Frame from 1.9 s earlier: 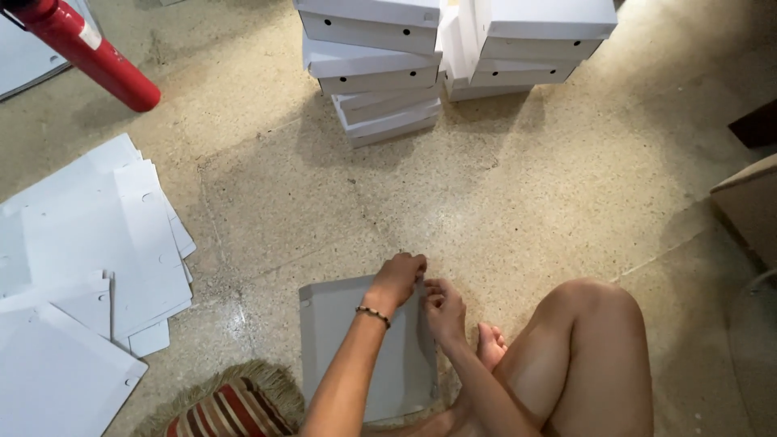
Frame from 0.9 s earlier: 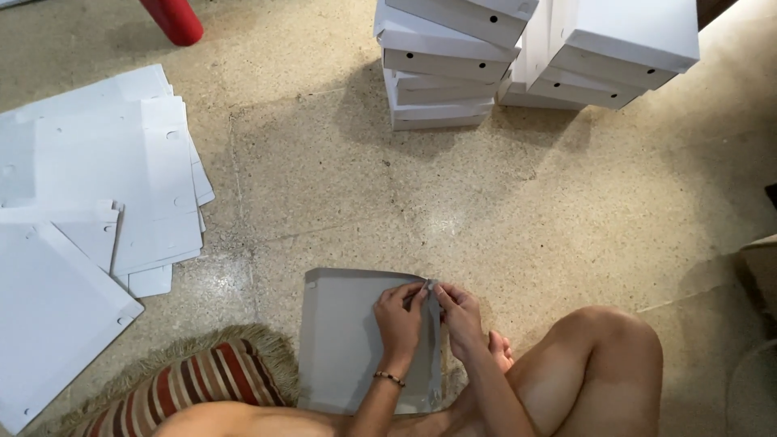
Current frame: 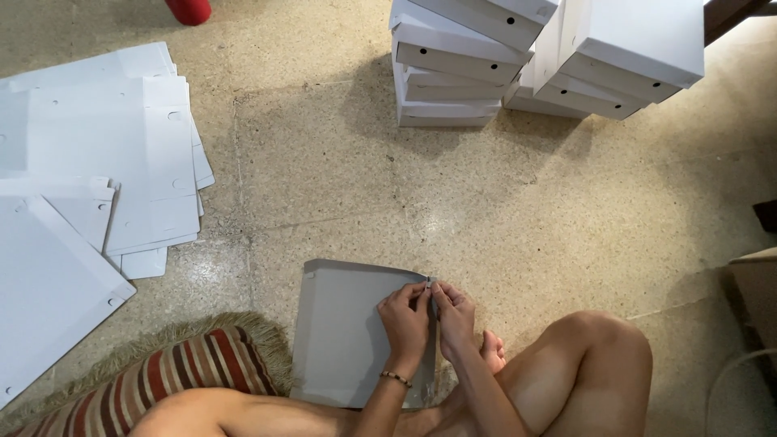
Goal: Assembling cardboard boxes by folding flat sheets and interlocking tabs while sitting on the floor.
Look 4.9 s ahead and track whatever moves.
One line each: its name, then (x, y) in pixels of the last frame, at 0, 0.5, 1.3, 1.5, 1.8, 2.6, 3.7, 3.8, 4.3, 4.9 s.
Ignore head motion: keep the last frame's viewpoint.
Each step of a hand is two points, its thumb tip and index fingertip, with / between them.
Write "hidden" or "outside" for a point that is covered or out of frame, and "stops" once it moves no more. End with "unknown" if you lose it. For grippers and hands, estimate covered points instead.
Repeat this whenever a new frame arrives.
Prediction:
shallow cardboard box lid: (363, 335) (360, 315) (372, 245) (362, 248) (358, 252) (355, 248) (347, 243) (347, 243) (342, 245) (338, 243)
left hand: (429, 293)/(427, 288) (440, 292)/(441, 287) (312, 288)/(317, 291) (354, 310)/(357, 290) (393, 332)/(389, 328) (390, 311)/(394, 310) (396, 319)/(395, 309) (397, 319)/(395, 309) (397, 321)/(395, 310) (392, 321)/(393, 318)
right hand: (436, 288)/(427, 283) (443, 289)/(435, 278) (436, 285)/(442, 284) (415, 294)/(423, 291) (402, 313)/(401, 312) (399, 316)/(406, 291) (402, 321)/(406, 293) stops

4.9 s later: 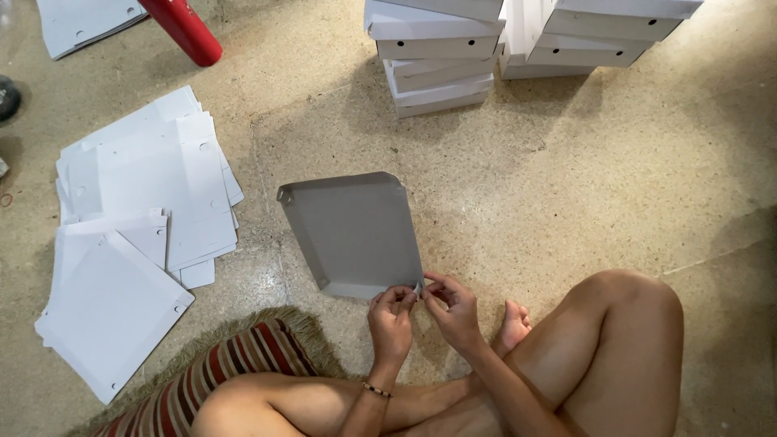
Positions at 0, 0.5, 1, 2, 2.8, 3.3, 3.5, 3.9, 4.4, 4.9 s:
shallow cardboard box lid: (353, 235) (352, 238) (351, 238) (358, 230) (407, 311) (398, 320) (398, 320) (389, 318) stops
left hand: (413, 299)/(415, 297) (414, 299)/(415, 298) (416, 299)/(416, 298) (418, 293)/(415, 289) (477, 361)/(471, 353) (451, 253)/(445, 257) (444, 260)/(442, 259) (438, 265)/(434, 265) (437, 268)/(437, 267) (436, 272)/(436, 267)
right hand: (424, 300)/(423, 274) (424, 300)/(423, 277) (423, 301)/(422, 277) (429, 315)/(422, 283) (462, 268)/(463, 259) (456, 270)/(452, 266) (452, 269)/(449, 268) (444, 266)/(442, 266) stops

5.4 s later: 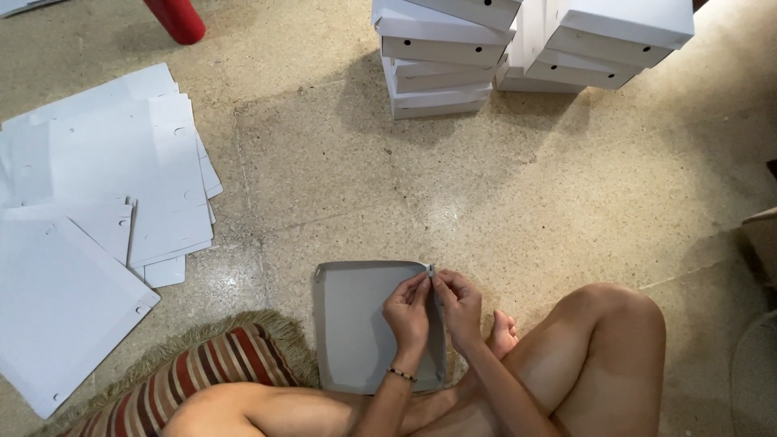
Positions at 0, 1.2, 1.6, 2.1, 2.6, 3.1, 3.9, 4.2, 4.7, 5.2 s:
shallow cardboard box lid: (378, 328) (380, 318) (427, 260) (533, 209) hidden hidden hidden hidden (546, 203) (546, 203)
large cardboard box blank with holes: (124, 180) (124, 180) (124, 180) (124, 180) (124, 180) (102, 166) (115, 158) (90, 104) (241, 255) (334, 271)
left hand: (427, 282)/(428, 275) (429, 299)/(427, 267) (329, 331)/(318, 307) (346, 324)/(336, 311) (238, 299)/(222, 285) (131, 309)/(133, 297) (142, 301)/(137, 288) (132, 298)/(132, 289) (155, 311)/(218, 280) (272, 286)/(273, 293)
right hand: (435, 275)/(430, 279) (435, 292)/(433, 269) (482, 245)/(484, 226) (578, 203)/(595, 187) (295, 284)/(301, 265) (141, 223)/(181, 187) (165, 171)/(179, 162) (88, 58)/(89, 37) (272, 339)/(227, 329) (415, 313)/(420, 282)

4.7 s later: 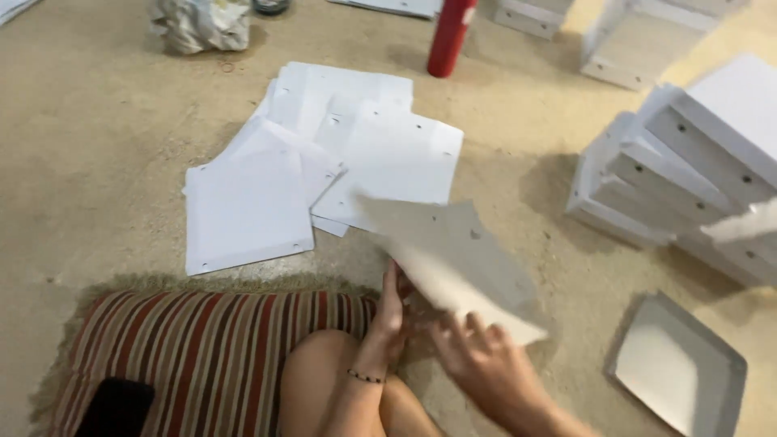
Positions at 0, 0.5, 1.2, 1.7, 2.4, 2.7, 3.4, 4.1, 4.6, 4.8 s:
large cardboard box blank with holes: (452, 261) (479, 315) (516, 302) (523, 297) (536, 320) (535, 320) (526, 312) (567, 353) stops
left hand: (392, 264)/(418, 266) (447, 297)/(421, 299) (471, 304)/(449, 304) (470, 338)/(437, 305) (537, 432)/(528, 427) (559, 388)/(569, 378) (562, 385)/(568, 380) (623, 431)/(644, 415) stops
right hand: (470, 345)/(448, 315) (547, 401)/(559, 377) (498, 433)/(502, 392) (531, 408)/(525, 400) (578, 398)/(574, 391) (572, 401)/(599, 387) (558, 416)/(551, 410) (629, 435)/(636, 426) (631, 430)/(632, 423) (633, 429)/(631, 421)

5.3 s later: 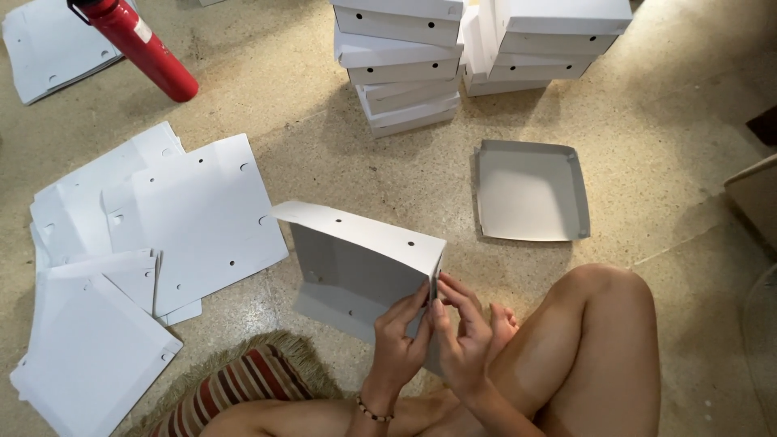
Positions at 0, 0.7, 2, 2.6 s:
large cardboard box blank with holes: (362, 282) (359, 291) (373, 245) (361, 252)
left hand: (432, 316)/(433, 286) (411, 322)/(410, 265) (389, 327)/(389, 324) (401, 302)/(397, 304)
right hand: (434, 309)/(437, 288) (432, 280)/(448, 262) (444, 289)/(441, 284) (412, 319)/(419, 303)

